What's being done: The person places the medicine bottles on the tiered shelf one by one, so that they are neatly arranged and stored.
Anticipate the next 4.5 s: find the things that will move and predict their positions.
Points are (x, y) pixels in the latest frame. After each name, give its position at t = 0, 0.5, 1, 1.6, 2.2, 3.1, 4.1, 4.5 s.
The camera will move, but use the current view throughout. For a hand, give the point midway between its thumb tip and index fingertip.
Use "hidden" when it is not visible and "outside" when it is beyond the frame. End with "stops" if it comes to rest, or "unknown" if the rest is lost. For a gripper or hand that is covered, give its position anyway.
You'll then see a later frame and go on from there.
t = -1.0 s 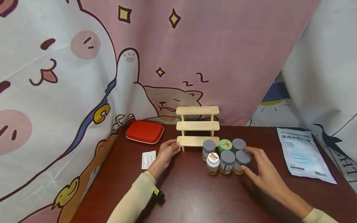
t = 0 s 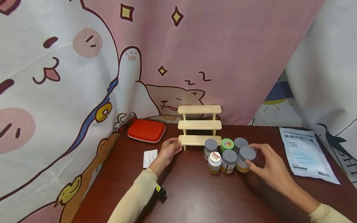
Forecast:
gray-capped medicine bottle: (245, 159) (250, 147) (237, 128) (211, 108) (197, 101) (189, 101) stops
right hand: (252, 155) (257, 141) (244, 120) (217, 101) (204, 95) (192, 93) (191, 93) (198, 93)

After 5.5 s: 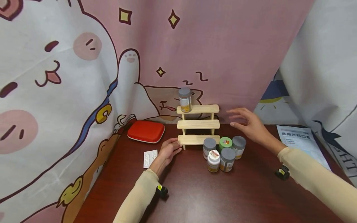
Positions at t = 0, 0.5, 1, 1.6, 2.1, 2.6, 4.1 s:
gray-capped medicine bottle: (238, 147) (238, 147) (238, 147) (238, 147) (238, 147) (237, 146) (234, 117)
right hand: (233, 117) (242, 129) (245, 140) (249, 142) (246, 143) (243, 144) (240, 111)

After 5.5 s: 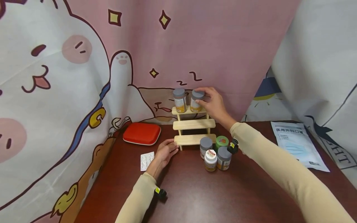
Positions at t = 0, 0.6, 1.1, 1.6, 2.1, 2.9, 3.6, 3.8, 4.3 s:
right hand: (200, 96) (197, 94) (196, 94) (200, 100) (214, 113) (227, 132) (231, 138) (229, 138) (225, 140)

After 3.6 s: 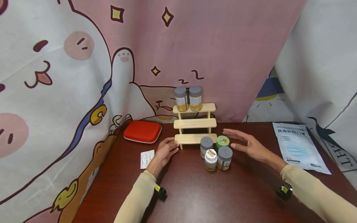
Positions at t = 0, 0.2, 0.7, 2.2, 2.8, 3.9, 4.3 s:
green medicine bottle: (223, 142) (223, 142) (221, 143) (228, 126) (220, 109) (213, 97) (211, 98)
right hand: (232, 138) (230, 138) (226, 140) (233, 119) (225, 103) (220, 90) (217, 90)

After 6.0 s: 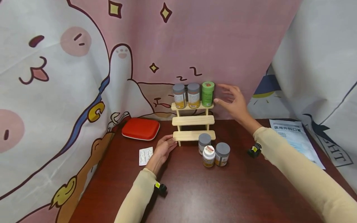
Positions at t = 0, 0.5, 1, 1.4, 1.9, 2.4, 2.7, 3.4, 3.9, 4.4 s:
gray-capped medicine bottle: (222, 154) (222, 154) (222, 154) (222, 154) (222, 155) (222, 154) (222, 155) (222, 155) (222, 146) (222, 133)
right hand: (221, 93) (227, 110) (227, 131) (225, 143) (225, 149) (225, 151) (225, 151) (226, 151) (225, 143) (224, 128)

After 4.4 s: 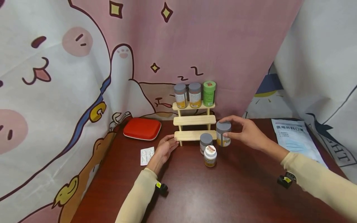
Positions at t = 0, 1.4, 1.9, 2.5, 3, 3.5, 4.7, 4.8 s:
gray-capped medicine bottle: (224, 133) (196, 112) (186, 113) (183, 114) stops
right hand: (225, 128) (200, 106) (190, 109) (186, 109) (184, 108) (184, 109) (210, 136) (212, 138)

